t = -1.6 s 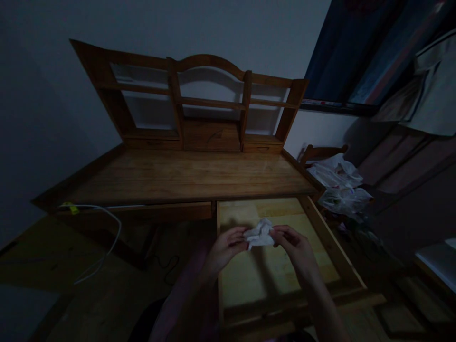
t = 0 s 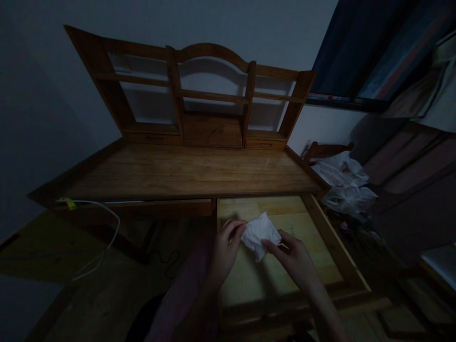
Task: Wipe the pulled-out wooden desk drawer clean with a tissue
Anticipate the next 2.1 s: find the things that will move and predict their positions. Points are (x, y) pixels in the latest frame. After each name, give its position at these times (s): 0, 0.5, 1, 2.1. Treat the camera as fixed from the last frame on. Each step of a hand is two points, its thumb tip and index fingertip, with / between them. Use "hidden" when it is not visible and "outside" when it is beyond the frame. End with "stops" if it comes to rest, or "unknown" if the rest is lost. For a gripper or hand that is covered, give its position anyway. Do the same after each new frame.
right hand: (265, 241)/(265, 241) (275, 228)/(272, 221) (271, 232)/(268, 227) (274, 233)/(271, 235)

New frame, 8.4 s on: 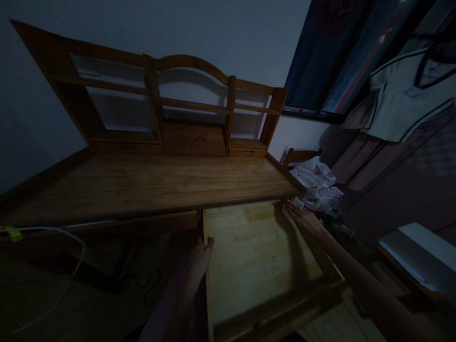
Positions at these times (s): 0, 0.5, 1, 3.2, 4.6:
white tissue: (290, 202) (285, 208) (290, 205) (302, 221) (338, 273)
left hand: (210, 237)/(207, 240) (207, 249)/(211, 239) (209, 248)/(210, 240) (210, 237)/(207, 239) (210, 239)/(209, 240)
right hand: (297, 216)/(285, 207) (297, 218)/(286, 212) (292, 214)/(283, 206) (317, 238)/(302, 228) (352, 287)/(335, 278)

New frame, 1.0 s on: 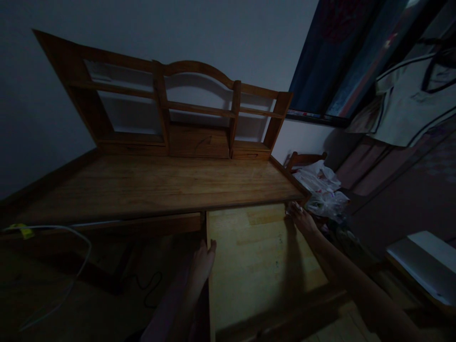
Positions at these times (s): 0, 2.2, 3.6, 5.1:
white tissue: (294, 209) (306, 226) (344, 281) (257, 330)
left hand: (212, 251)/(213, 243) (213, 240)/(210, 242) stops
right hand: (296, 219)/(286, 210) (322, 244)/(306, 233) (359, 297)/(341, 286) (275, 339)/outside

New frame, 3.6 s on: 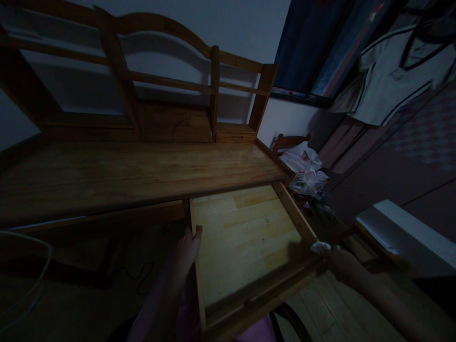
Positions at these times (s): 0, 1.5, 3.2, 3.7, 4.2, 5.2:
white tissue: (321, 248) (244, 301) (243, 301) (293, 267) (222, 277) (221, 280)
left hand: (199, 227)/(198, 228) (198, 229)/(199, 228) (196, 237)/(199, 228) stops
right hand: (333, 259)/(319, 252) (260, 306)/(245, 316) (265, 301)/(249, 309) (304, 266)/(299, 270) (242, 289)/(226, 281) (232, 296)/(217, 282)

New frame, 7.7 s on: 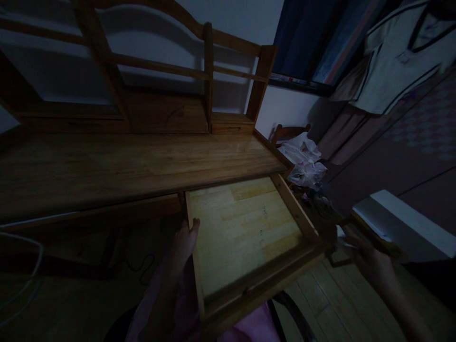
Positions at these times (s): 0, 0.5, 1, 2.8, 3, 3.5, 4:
white tissue: (342, 236) (329, 249) (328, 252) (331, 239) (336, 245) (325, 239) (298, 258)
right hand: (351, 248)/(341, 239) (346, 263)/(324, 249) (340, 262)/(323, 246) (340, 253)/(325, 239) (335, 258)/(319, 249) (320, 247)/(318, 249) (296, 253)/(297, 262)

